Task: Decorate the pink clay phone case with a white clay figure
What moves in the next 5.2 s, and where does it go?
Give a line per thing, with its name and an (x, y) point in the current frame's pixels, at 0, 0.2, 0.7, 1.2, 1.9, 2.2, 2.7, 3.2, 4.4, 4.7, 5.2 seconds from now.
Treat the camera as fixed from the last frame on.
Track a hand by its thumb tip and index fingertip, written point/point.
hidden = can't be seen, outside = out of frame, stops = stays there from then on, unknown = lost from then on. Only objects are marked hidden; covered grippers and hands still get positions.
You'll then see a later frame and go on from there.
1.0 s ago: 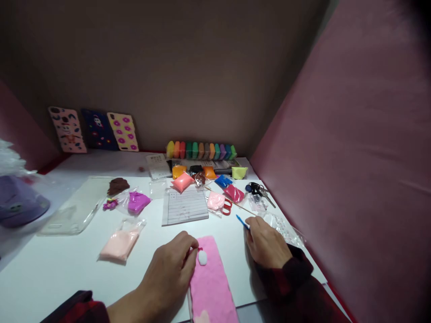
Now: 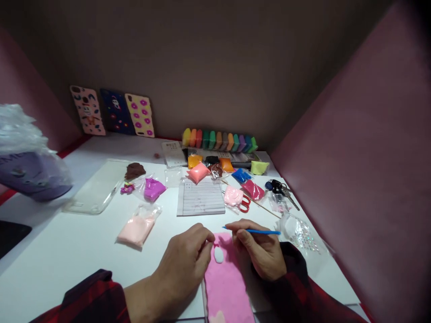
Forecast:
blue sculpting tool: (255, 231) (251, 231) (243, 238) (242, 240) (244, 238) (243, 238) (244, 240) (246, 238) (243, 243) stops
right hand: (237, 228)/(228, 228) (236, 232)/(230, 239) (228, 240)/(223, 246) (226, 243)/(221, 247) (228, 239)/(224, 246) (228, 239)/(224, 248) (229, 240)/(225, 249) (230, 239)/(226, 248) (227, 246)/(222, 251) stops

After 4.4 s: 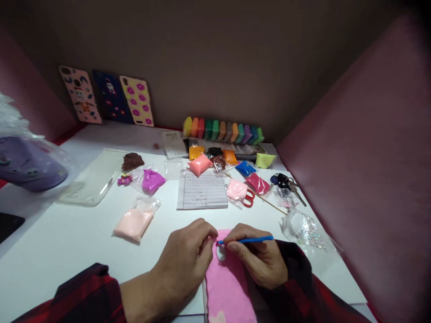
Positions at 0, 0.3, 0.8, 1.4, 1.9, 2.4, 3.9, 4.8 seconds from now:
blue sculpting tool: (246, 240) (245, 240) (245, 238) (244, 238) (246, 236) (245, 237) (245, 239) (251, 221)
left hand: (210, 239)/(217, 247) (210, 238)/(217, 246) (211, 239)/(217, 247) (211, 239)/(217, 248) (210, 242)/(217, 250) (211, 242)/(218, 249) (211, 242)/(217, 250) (190, 227)/(199, 225)
right hand: (229, 243)/(224, 248) (228, 242)/(223, 248) (228, 239)/(224, 247) (228, 239)/(224, 246) (230, 238)/(226, 249) (229, 240)/(224, 247) (231, 240)/(226, 251) (267, 221)/(254, 204)

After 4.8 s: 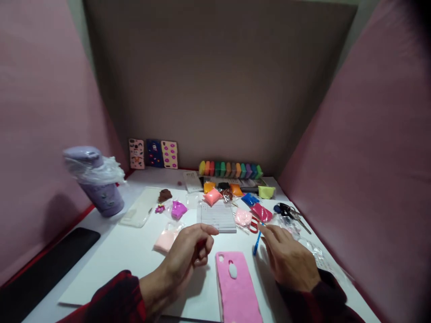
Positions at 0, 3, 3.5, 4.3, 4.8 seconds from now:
blue sculpting tool: (257, 242) (262, 232) stops
blue decorated phone case: (154, 153) (155, 163) (164, 158) (229, 227) (236, 225)
left hand: (210, 235)/(216, 234) (150, 157)/(144, 155) (160, 147)/(159, 150) (222, 202)/(219, 200) (227, 225)/(227, 232)
right hand: (269, 240)/(257, 226) (256, 241)/(250, 245) (255, 240)/(252, 245) (253, 256)/(244, 254) (255, 248)/(252, 249)

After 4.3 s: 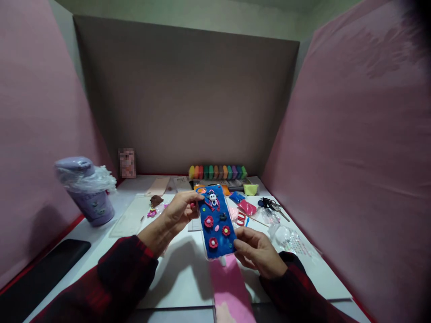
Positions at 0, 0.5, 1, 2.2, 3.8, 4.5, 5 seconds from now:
blue decorated phone case: (217, 221) (225, 215) (225, 212) (223, 216) (228, 209) hidden hidden
left hand: (207, 198)/(205, 196) (213, 217)/(214, 224) (219, 224)/(220, 230) (217, 227)/(222, 228) (171, 158)/(171, 159) unknown
right hand: (235, 239)/(230, 241) (238, 235)/(237, 238) (241, 236)/(235, 236) (238, 236)/(235, 236) (244, 227)/(243, 227) unknown

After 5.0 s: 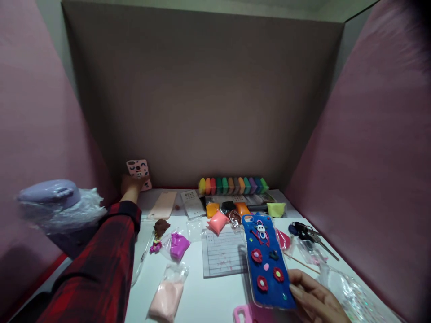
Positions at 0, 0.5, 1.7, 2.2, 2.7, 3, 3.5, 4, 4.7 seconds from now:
blue decorated phone case: hidden (301, 293) outside (305, 321) hidden hidden hidden hidden hidden
pale pink phone case with cartoon figure: hidden hidden (241, 298) (241, 297) (247, 301) (260, 317) (267, 303) (267, 303) (269, 313)

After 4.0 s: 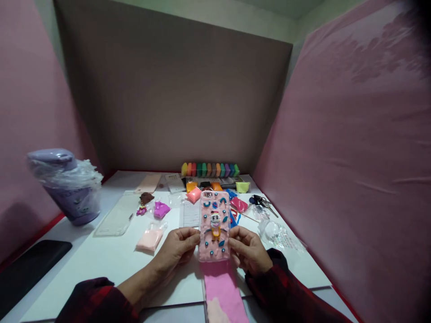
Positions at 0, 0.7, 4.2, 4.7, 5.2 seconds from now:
left hand: (203, 232)/(198, 243) (201, 232)/(201, 244) (207, 237)/(209, 244) (201, 232)/(197, 243) (198, 230)/(191, 246)

